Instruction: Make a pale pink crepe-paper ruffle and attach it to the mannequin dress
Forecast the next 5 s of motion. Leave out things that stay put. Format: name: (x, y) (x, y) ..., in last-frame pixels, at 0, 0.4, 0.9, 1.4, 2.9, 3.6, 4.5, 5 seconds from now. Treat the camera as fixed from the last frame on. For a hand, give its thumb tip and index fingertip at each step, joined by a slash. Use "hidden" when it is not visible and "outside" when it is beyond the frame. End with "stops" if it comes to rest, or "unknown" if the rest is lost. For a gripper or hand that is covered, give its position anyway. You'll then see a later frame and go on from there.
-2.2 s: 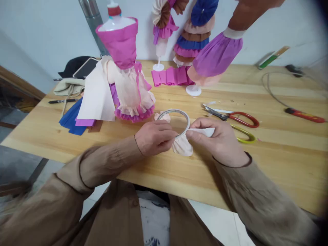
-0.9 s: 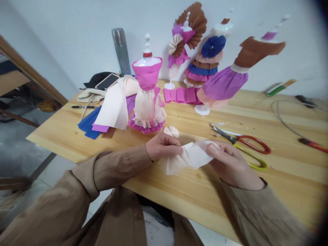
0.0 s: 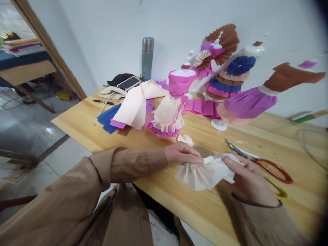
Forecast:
roll of white double-sided tape: hidden hidden (200, 169) (191, 165) stops
pale pink crepe-paper ruffle: (205, 173) (205, 177) (207, 190) (191, 182) stops
mannequin in magenta and pale pink dress: (173, 100) (173, 100) (173, 100) (173, 100) (176, 91) (177, 90) (183, 90) (185, 88)
left hand: (211, 165)/(197, 168) (206, 169)/(198, 171) (202, 190)/(189, 184) (171, 118)/(165, 128) (201, 41)/(183, 54) (201, 45)/(186, 52) (202, 51)/(196, 59) (203, 39)/(205, 34)
right hand: (222, 159)/(216, 160) (239, 153)/(227, 168) (216, 155)/(214, 158) (207, 157)/(207, 160) (207, 155)/(208, 159) (206, 156)/(206, 159) (210, 164)/(200, 163) (203, 164)/(197, 169)

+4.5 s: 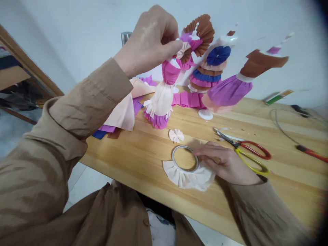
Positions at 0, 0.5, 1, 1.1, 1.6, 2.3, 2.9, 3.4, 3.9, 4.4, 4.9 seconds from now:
roll of white double-sided tape: (185, 159) (185, 159) (182, 152) (181, 151) (181, 141) (176, 139) (179, 140) (177, 140) (178, 141) stops
pale pink crepe-paper ruffle: (188, 178) (188, 178) (188, 178) (188, 178) (189, 159) (188, 155) (191, 160) (187, 158) (184, 159) stops
left hand: (178, 45)/(174, 54) (177, 33)/(179, 27) (177, 157)/(178, 163) (175, 159)/(172, 163) (176, 151)/(170, 154) (180, 149)/(171, 157) (182, 153)/(175, 156) (182, 152)/(174, 158) (180, 155)/(176, 156) stops
right hand: (201, 155)/(192, 156) (195, 156)/(190, 161) (198, 160)/(191, 163) (200, 159)/(192, 161) (223, 144)/(199, 139) (200, 157)/(198, 156) (190, 153)/(192, 155) (195, 154)/(194, 156) (190, 152)/(192, 157) (190, 156)/(191, 158) (189, 153)/(191, 160)

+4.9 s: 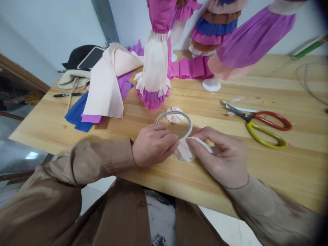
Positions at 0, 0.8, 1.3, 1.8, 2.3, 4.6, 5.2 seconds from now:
roll of white double-sided tape: (174, 126) (173, 127) (172, 128) (172, 126) (172, 127) (176, 119) (177, 122)
pale pink crepe-paper ruffle: (184, 150) (183, 151) (181, 150) (183, 148) (181, 151) (191, 138) (193, 141)
scissors with red and yellow handles: (257, 123) (257, 123) (257, 123) (257, 123) (257, 123) (273, 133) (273, 171)
thin white tape backing strip: (246, 109) (246, 109) (246, 109) (246, 109) (246, 109) (244, 104) (251, 136)
left hand: (179, 141)/(172, 145) (179, 141)/(170, 146) (179, 139)/(168, 147) (179, 138)/(169, 146) (179, 139)/(169, 145) (176, 135)/(176, 138) (178, 136)/(177, 139)
right hand: (189, 139)/(191, 146) (187, 140)/(188, 149) (184, 146)/(182, 151) (184, 142)/(184, 139) (184, 142)/(184, 147) (253, 140)/(258, 121) unknown

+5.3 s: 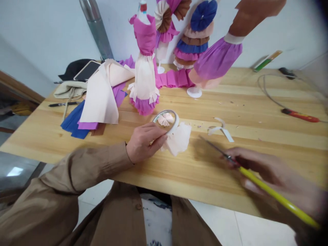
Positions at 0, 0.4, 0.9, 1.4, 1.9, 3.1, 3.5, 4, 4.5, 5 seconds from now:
roll of white double-sided tape: (166, 124) (166, 124) (160, 120) (160, 121) (160, 120) (170, 125) (171, 128) (169, 128) (166, 123) (164, 122)
pale pink crepe-paper ruffle: (178, 139) (179, 140) (173, 135) (174, 137) (171, 139) (173, 147) (176, 151) (176, 149) (174, 143) (173, 141)
scissors with red and yellow handles: (246, 172) (234, 173) (214, 174) (209, 172) (204, 169) (195, 153) (190, 158) stops
pale pink crepe-paper offcut: hidden hidden hidden hidden hidden hidden hidden hidden (201, 137) (231, 130)
left hand: (166, 136)/(168, 139) (166, 135)/(167, 138) (164, 133)/(164, 135) (164, 135)/(166, 135) (164, 135)/(165, 135) (166, 140)/(170, 140) (168, 144)/(171, 144) (168, 143)/(169, 143) (164, 137)/(167, 138) (162, 135)/(165, 136)

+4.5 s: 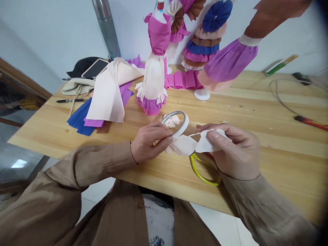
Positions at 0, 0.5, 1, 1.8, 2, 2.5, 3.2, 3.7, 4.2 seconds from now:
roll of white double-sided tape: (174, 124) (172, 123) (178, 133) (183, 128) stops
pale pink crepe-paper ruffle: (182, 145) (181, 142) (182, 155) (176, 145) (177, 145) (175, 145) (178, 146) (179, 147) (183, 146)
pale pink crepe-paper offcut: (211, 140) (245, 134) hidden hidden hidden hidden hidden hidden hidden
left hand: (172, 139)/(175, 140) (170, 136)/(173, 137) (175, 148)/(175, 149) (172, 132)/(167, 131) (170, 134)/(164, 134) (168, 134)/(166, 131) (170, 135)/(168, 132) (166, 138)/(164, 133) (167, 142)/(166, 145)
right hand: (206, 132)/(206, 135) (255, 129)/(255, 131) (197, 132)/(187, 121) (195, 140)/(188, 138) (195, 139)/(187, 136) (193, 139)/(185, 136) (195, 139)/(184, 134) (194, 139)/(183, 132) (195, 136)/(188, 132)

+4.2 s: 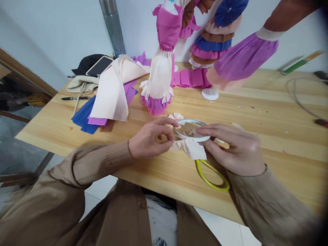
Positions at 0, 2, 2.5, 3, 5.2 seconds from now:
roll of white double-sided tape: (192, 130) (200, 132) (202, 136) (205, 141) hidden
pale pink crepe-paper ruffle: (190, 148) (204, 164) (202, 172) (209, 179) (177, 157)
scissors with red and yellow handles: (208, 167) (273, 194) (262, 191) (252, 184) (202, 146)
left hand: (172, 143)/(171, 146) (182, 167)/(179, 165) (180, 175)/(180, 172) (183, 180)/(181, 182) (162, 149)/(161, 149)
right hand: (203, 138)/(195, 134) (301, 213)/(227, 180) (286, 208)/(210, 182) (282, 206)/(207, 175) (183, 154)/(187, 135)

